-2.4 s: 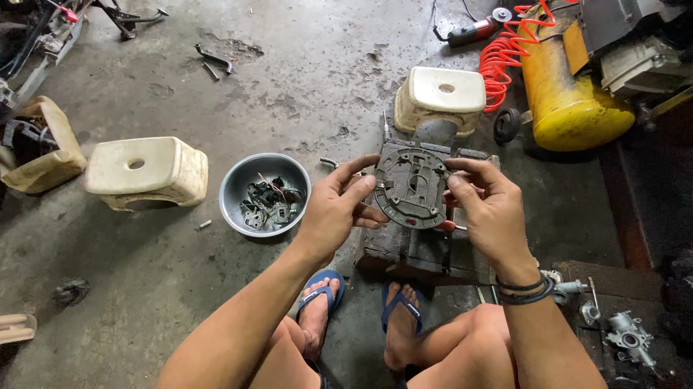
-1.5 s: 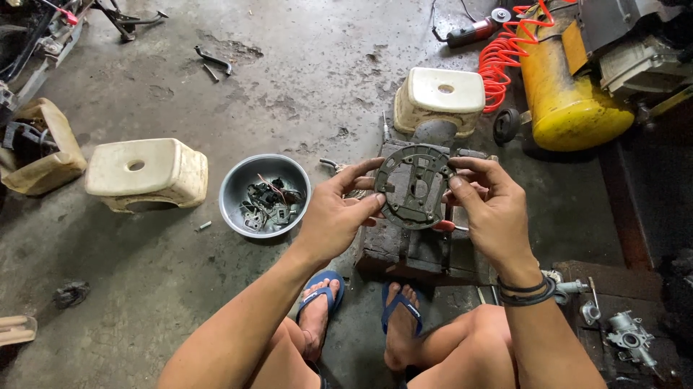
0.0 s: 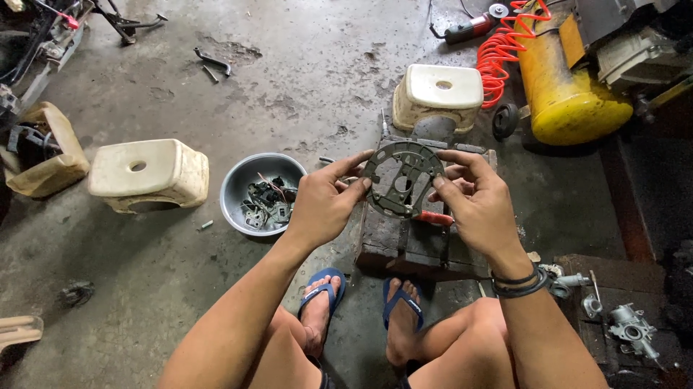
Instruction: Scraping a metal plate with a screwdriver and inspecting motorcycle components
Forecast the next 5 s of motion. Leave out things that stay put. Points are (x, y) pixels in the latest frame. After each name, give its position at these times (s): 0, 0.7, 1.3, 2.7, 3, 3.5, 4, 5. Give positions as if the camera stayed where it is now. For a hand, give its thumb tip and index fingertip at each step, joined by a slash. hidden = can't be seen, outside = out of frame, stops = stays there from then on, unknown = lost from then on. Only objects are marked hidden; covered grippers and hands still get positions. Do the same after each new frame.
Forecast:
round slotted metal plate: (403, 179) (422, 184) (444, 183) (327, 95) (435, 141) (395, 157) (387, 170) (385, 171)
small metal screwdriver: hidden hidden hidden hidden hidden (474, 193) (503, 177) (517, 170)
left hand: (367, 182)/(372, 152) (434, 333)/(443, 331) (331, 154)/(341, 164) (307, 202)/(309, 182) (361, 165)/(357, 148) (378, 159)/(385, 154) (371, 166)/(375, 160) (370, 167)/(372, 160)
right hand: (440, 180)/(442, 152) (437, 174)/(437, 160) (465, 175)/(465, 160) (416, 90)/(427, 82) (463, 141)/(465, 128) (478, 174)/(477, 168) (508, 179)/(510, 175) (536, 192)/(536, 190)

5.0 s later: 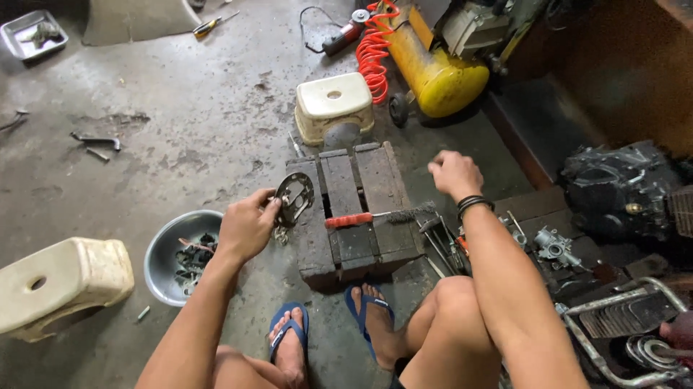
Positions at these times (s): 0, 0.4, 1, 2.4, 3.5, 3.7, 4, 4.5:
small metal screwdriver: (412, 155) (416, 151) (412, 148) hidden (383, 159) (376, 162) (353, 182) (319, 203)
left hand: (275, 200)/(278, 192) (272, 203)/(274, 194) (274, 200)/(276, 191) (276, 198)/(280, 189) (272, 193)/(278, 186) (274, 193)/(279, 186) (284, 198)/(285, 196) (292, 203)/(281, 195)
right hand: (433, 169)/(434, 167) (423, 149)/(426, 145) (420, 157)/(422, 156) (429, 164)/(436, 163) (392, 157)/(391, 150) (384, 162)/(385, 156) (356, 185)/(354, 176) (328, 203)/(328, 196)

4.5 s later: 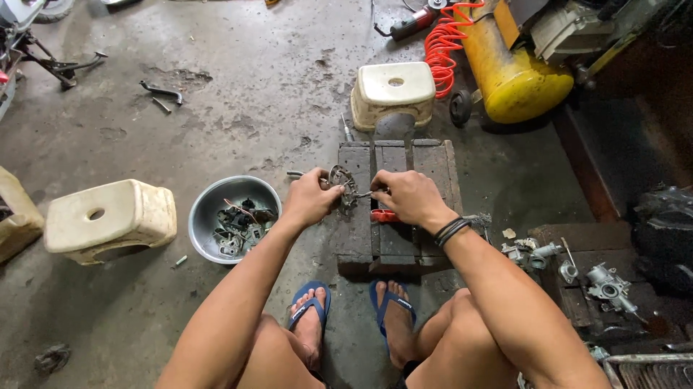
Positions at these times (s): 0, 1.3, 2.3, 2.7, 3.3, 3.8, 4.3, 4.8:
round slotted metal plate: (342, 188) (348, 184) (355, 179) (356, 179) (358, 178) (364, 189) (353, 186) (333, 189)
small metal screwdriver: (368, 193) (365, 197) (373, 197) (376, 194) (402, 180) (404, 155) (362, 164) (368, 177)
left hand: (342, 188)/(332, 178) (349, 186)/(336, 179) (357, 187)/(346, 179) (357, 187)/(345, 180) (359, 190)/(351, 179) (349, 194)/(356, 195) (327, 192)/(338, 174) (327, 187)/(325, 168)
right hand: (378, 195)/(378, 188) (375, 201)/(376, 196) (383, 198)/(390, 198) (382, 196)/(392, 197) (408, 181)/(418, 182) (410, 161)/(405, 164) (372, 168)/(372, 169) (371, 186)/(372, 178)

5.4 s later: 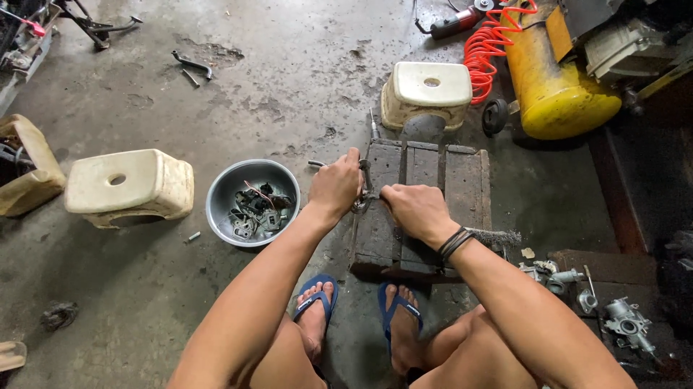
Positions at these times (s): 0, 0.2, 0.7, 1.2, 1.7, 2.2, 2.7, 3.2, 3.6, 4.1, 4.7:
right hand: (390, 200)/(393, 199) (389, 199)/(391, 202) (381, 197)/(388, 195) (377, 200)/(382, 197) stops

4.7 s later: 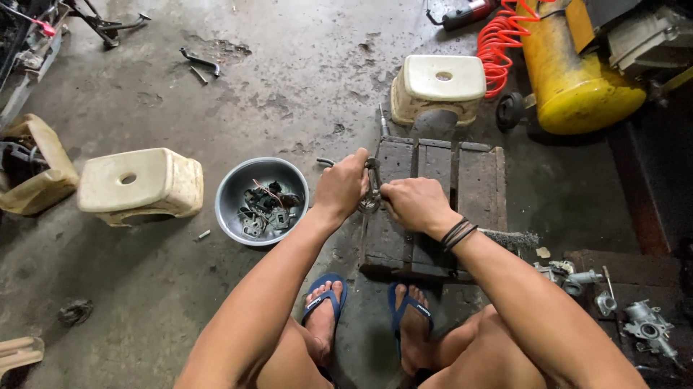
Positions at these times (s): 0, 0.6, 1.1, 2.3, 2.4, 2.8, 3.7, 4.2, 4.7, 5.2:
small metal screwdriver: (378, 196) hidden hidden hidden hidden hidden (382, 179) (382, 178) (372, 185) (371, 195)
right hand: (388, 201)/(390, 198) (384, 185)/(383, 187) (389, 187)/(389, 190) (389, 185)/(387, 187) (388, 189)/(387, 192) (387, 188)/(384, 189) (388, 178)/(390, 178) (385, 183)/(388, 180) (375, 194)/(378, 191) (377, 195)/(382, 193)

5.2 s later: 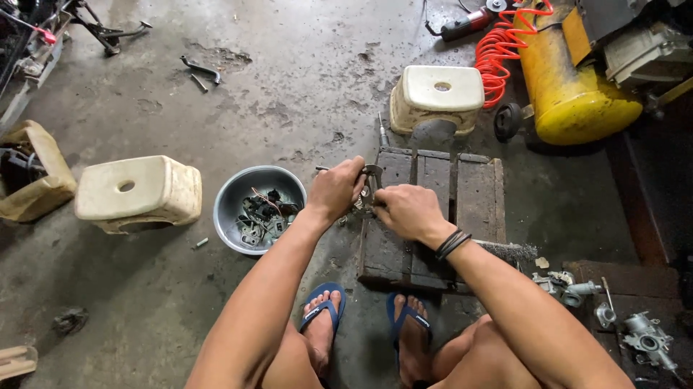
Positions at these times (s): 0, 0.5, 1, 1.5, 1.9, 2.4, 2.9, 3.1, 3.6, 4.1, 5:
small metal screwdriver: (371, 207) (367, 208) (371, 208) (376, 198) (381, 193) (380, 193) (375, 198) (376, 198) (370, 196) (370, 197) (379, 189)

